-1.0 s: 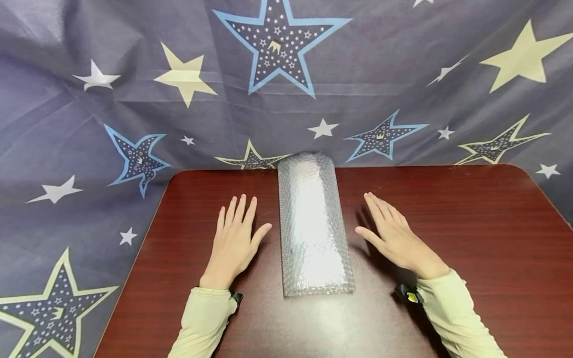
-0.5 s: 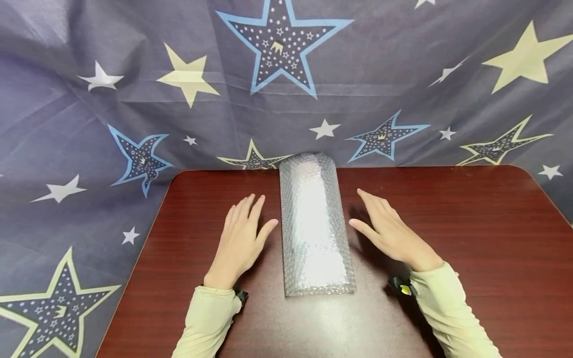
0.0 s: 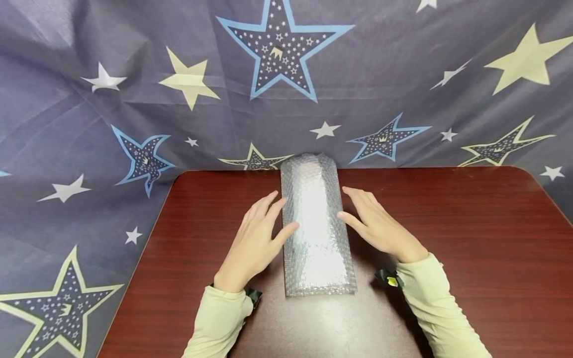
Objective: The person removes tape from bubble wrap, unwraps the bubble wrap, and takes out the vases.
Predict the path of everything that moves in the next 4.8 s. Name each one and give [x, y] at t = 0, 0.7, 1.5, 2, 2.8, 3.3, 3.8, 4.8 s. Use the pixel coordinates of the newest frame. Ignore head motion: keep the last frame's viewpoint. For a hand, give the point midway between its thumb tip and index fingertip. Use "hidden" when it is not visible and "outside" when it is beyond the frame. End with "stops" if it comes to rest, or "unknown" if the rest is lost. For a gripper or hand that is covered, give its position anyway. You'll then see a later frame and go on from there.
left hand: [285, 210] [309, 221] [309, 229] [310, 229] unknown
right hand: [333, 200] [321, 207] [319, 220] [320, 221] [318, 219] [314, 219] [305, 223] [301, 226]

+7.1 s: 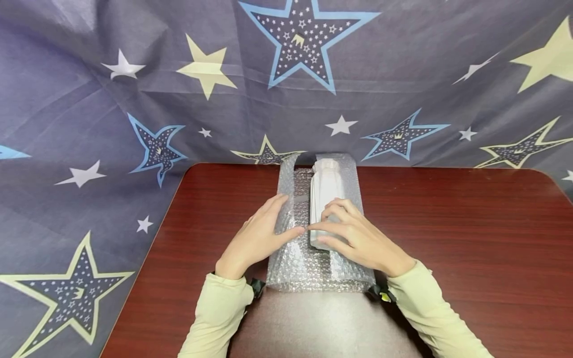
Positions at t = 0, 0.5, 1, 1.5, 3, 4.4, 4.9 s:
left hand: [288, 210] [280, 212] [273, 213] [264, 214] [241, 222] [227, 228] [227, 210]
right hand: [308, 234] [329, 223] [351, 222] [369, 223] [389, 224] [406, 223] [399, 215]

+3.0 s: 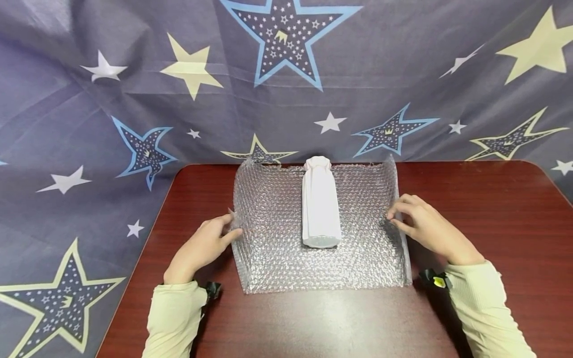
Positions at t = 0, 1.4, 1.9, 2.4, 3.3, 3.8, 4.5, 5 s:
left hand: [233, 223] [218, 230] [217, 212] [240, 199] [284, 198] [297, 202] [304, 205] [304, 206]
right hand: [381, 220] [398, 218] [390, 211] [365, 200] [338, 197] [328, 196] [323, 199] [323, 199]

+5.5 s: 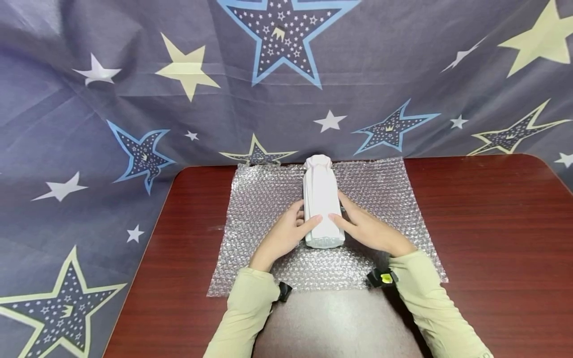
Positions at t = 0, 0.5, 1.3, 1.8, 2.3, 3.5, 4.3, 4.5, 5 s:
white and pink ribbed vase: [322, 202] [321, 201] [321, 199] [321, 198] [320, 190] [321, 179] stops
left hand: [307, 206] [308, 205] [310, 204] [307, 201] [305, 198] stops
right hand: [325, 199] [325, 199] [323, 198] [322, 196] [322, 193] [328, 190] stops

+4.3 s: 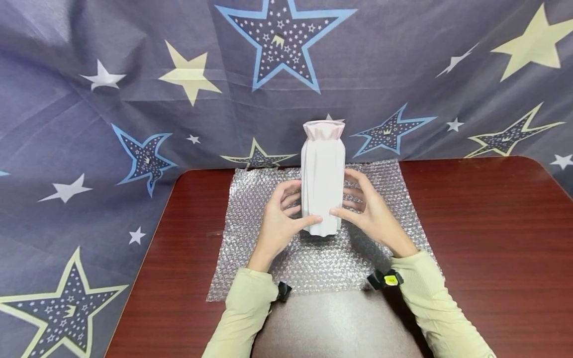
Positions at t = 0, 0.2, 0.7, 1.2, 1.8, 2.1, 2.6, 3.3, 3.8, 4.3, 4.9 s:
white and pink ribbed vase: [322, 181] [323, 180] [323, 181] [323, 182] [319, 185] [318, 184] [302, 183] [270, 179] [254, 178] [231, 178] [212, 179]
left hand: [304, 199] [304, 197] [304, 196] [303, 197] [299, 200] [298, 199] [282, 199] [255, 195] [240, 193] [220, 190] [203, 192]
right hand: [330, 191] [330, 191] [331, 191] [330, 192] [326, 195] [325, 194] [307, 192] [278, 186] [261, 184] [240, 184] [221, 185]

